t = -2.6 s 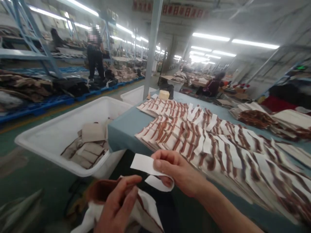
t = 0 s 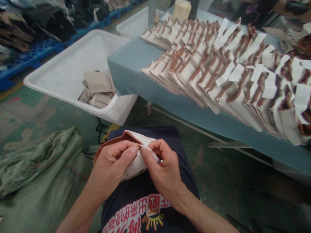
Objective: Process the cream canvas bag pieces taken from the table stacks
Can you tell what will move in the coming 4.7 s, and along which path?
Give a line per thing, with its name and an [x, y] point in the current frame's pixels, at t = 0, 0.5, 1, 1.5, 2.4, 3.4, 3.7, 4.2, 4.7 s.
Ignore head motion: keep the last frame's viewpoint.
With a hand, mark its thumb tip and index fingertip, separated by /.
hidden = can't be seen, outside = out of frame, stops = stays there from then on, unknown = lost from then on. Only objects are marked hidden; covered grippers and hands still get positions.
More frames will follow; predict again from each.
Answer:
cream canvas bag piece with brown lining: [130, 154] [130, 152] [130, 147] [137, 152] [134, 146] [135, 146] [135, 151] [130, 150] [131, 156]
white strip: [151, 154] [150, 155] [146, 167] [156, 178] [149, 179] [150, 184] [151, 194] [154, 197] [148, 203]
left hand: [139, 147]/[139, 159] [141, 151]/[139, 154] [137, 156]/[137, 158] [141, 161]/[141, 169] [131, 157]/[142, 158] [138, 164]/[137, 175] [135, 164]/[138, 176] [135, 165]/[137, 184] [134, 171]/[133, 186]
right hand: [140, 150]/[146, 155] [139, 147]/[145, 153] [142, 152]/[144, 156] [146, 169]/[143, 145] [149, 159]/[152, 162] [151, 163]/[152, 169] [140, 173]/[155, 172] [153, 168]/[159, 176] [142, 182]/[156, 179]

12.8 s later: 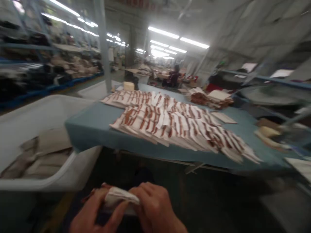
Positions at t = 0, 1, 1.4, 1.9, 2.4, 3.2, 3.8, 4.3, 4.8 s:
cream canvas bag piece with brown lining: [119, 199] [101, 216] [108, 205] [115, 202] [112, 207] [114, 211] [114, 215] [108, 220] [106, 221]
left hand: [121, 198]/[114, 194] [106, 219]/[111, 228] [115, 210]/[118, 218] [120, 207]/[126, 212] [117, 207]/[122, 217] [118, 213]/[124, 224] [117, 216]/[124, 221] [112, 216]/[113, 231] [109, 216]/outside
right hand: [128, 199]/[126, 202] [101, 221]/[118, 216] [112, 205]/[123, 208] [118, 203]/[129, 205] [116, 207]/[126, 208] [127, 208]/[127, 213] [124, 214]/[125, 217] outside [113, 228]/[121, 229]

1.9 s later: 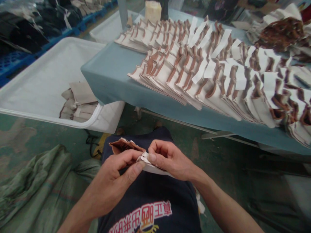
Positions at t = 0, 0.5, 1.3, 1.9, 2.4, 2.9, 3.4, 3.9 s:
cream canvas bag piece with brown lining: [138, 156] [136, 159] [138, 161] [138, 165] [132, 166] [131, 167] [136, 162] [135, 161]
left hand: [144, 162]/[150, 167] [141, 161]/[146, 168] [142, 165]/[148, 173] [141, 168]/[149, 172] [136, 165]/[138, 175] [133, 164]/[135, 177] [143, 161]/[145, 175] [142, 160]/[146, 170]
right hand: [143, 162]/[154, 160] [140, 162]/[150, 163] [151, 161]/[151, 165] [148, 165]/[149, 168] [140, 178]/[144, 180] [138, 174]/[145, 176] [151, 171]/[150, 170] [149, 169]/[150, 167]

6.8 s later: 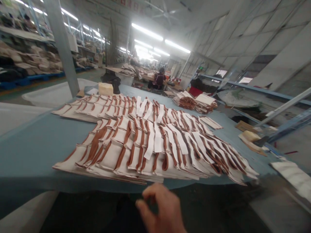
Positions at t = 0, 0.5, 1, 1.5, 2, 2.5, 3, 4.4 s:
white strip: [150, 140] [151, 139] [134, 201] outside hidden hidden hidden hidden
right hand: [139, 200]/[138, 199] [149, 151]/[147, 153] outside outside unknown

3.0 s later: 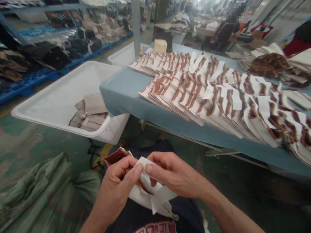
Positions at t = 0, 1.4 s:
cream canvas bag piece with brown lining: [138, 184] [143, 172]
white strip: [153, 181] [165, 171]
left hand: [144, 165]/[143, 179] [148, 168]/[155, 170]
right hand: [140, 167]/[148, 179] [155, 167]/[163, 177]

